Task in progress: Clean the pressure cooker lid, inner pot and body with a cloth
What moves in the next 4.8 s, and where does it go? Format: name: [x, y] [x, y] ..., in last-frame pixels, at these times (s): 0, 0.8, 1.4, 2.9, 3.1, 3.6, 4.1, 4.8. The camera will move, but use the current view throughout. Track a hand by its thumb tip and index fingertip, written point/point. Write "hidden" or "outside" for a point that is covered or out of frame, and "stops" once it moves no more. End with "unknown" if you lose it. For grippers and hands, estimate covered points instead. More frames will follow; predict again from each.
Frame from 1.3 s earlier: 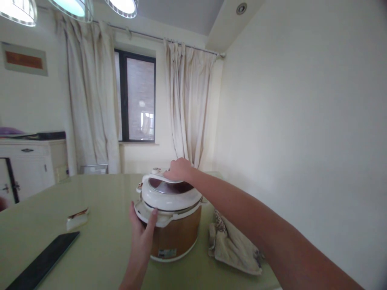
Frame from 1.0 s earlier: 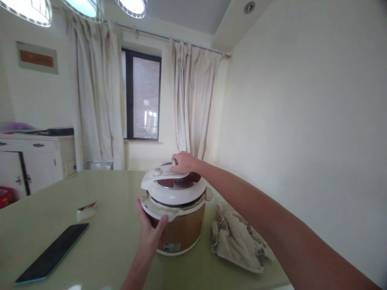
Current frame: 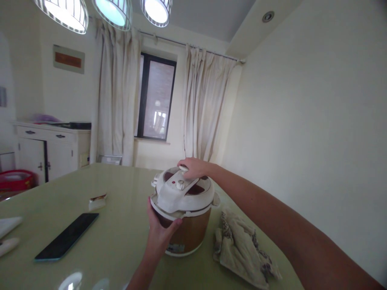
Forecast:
white and maroon pressure cooker lid: [184, 188] [181, 192] [190, 185] [203, 176] [211, 173] [215, 171] stops
golden-brown pressure cooker body: [183, 230] [183, 229] [189, 214] [200, 204] [208, 198] [212, 193] stops
beige patterned cloth: [243, 251] [243, 251] [243, 251] [240, 237] [239, 238] [239, 240] [231, 227] [234, 225]
left hand: [178, 215]/[149, 197] [175, 217]/[149, 197] [198, 219]/[170, 206] [199, 211]/[180, 192] [209, 205]/[189, 187] [190, 211]/[185, 210] [187, 226]/[179, 234] [176, 224]/[177, 225]
right hand: [182, 174]/[178, 168] [178, 168]/[182, 169] [184, 168]/[189, 166] [230, 256]/[229, 236] [228, 254]/[228, 236] [229, 246]/[230, 235] [223, 222]/[228, 219] [232, 223]/[233, 218]

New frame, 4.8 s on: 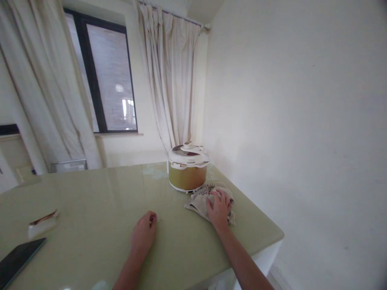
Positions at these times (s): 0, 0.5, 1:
left hand: [153, 217]/[156, 217] [147, 213]/[142, 206] [148, 209]/[153, 205]
right hand: [209, 199]/[210, 194] [200, 205]/[193, 201] [200, 185]/[198, 182]

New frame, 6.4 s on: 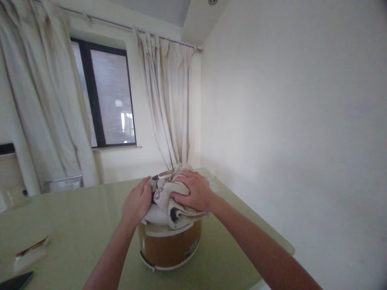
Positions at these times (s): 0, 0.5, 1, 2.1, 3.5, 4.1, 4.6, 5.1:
beige patterned cloth: [178, 197] [154, 193] [146, 191] [155, 183] [166, 213] [164, 215] [158, 218] [164, 203]
left hand: [148, 182]/[152, 180] [128, 190]/[137, 189] [116, 191]/[119, 182] [173, 163]/[172, 166] [173, 237]/[172, 221] [175, 199]/[172, 193] [171, 210]/[169, 197] [183, 219]/[183, 209]
right hand: [170, 196]/[171, 186] [132, 195]/[136, 186] [129, 196]/[132, 185] [172, 169]/[167, 174] [165, 174]/[164, 173] [167, 180]/[164, 173] [166, 177]/[165, 175] [159, 177]/[164, 171]

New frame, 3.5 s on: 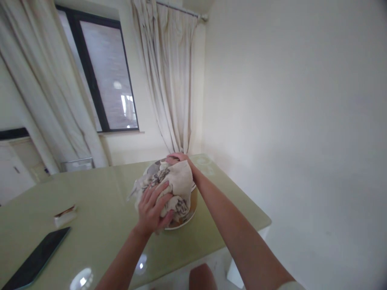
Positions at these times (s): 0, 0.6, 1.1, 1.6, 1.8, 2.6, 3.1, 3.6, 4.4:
beige patterned cloth: [167, 190] [165, 191] [160, 193] [165, 183] [165, 177] [161, 179] [159, 176] [161, 174] [165, 174]
left hand: [172, 207]/[172, 196] [174, 180]/[171, 174] [171, 188]/[169, 178] [181, 195]/[181, 187] [179, 185]/[179, 179] [171, 184]/[171, 177] [156, 169]/[158, 164] [164, 163]/[164, 164] [178, 161]/[177, 160]
right hand: [165, 159]/[165, 158] [168, 164]/[165, 157] [167, 162]/[166, 160] [161, 161]/[165, 155] [160, 157]/[166, 153] [162, 154]/[163, 154] [162, 153]/[160, 153] [164, 149]/[161, 152] [171, 141]/[168, 151]

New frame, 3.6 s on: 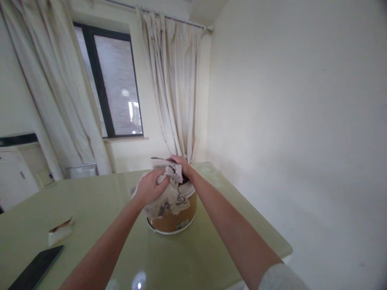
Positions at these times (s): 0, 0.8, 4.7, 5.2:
beige patterned cloth: [164, 189] [169, 190] [132, 229] [138, 198]
left hand: [168, 177]/[168, 178] [183, 175]/[182, 174] [143, 213]/[145, 215] [146, 180]/[145, 180]
right hand: [168, 160]/[165, 164] [175, 152]/[172, 162] [165, 166]/[164, 165] [165, 166]/[164, 164]

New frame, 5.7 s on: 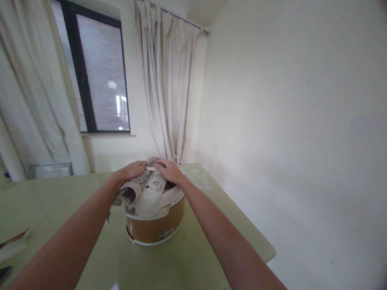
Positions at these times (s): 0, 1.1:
beige patterned cloth: [133, 186] [153, 203]
left hand: [151, 162]/[150, 165] [176, 191]/[176, 190]

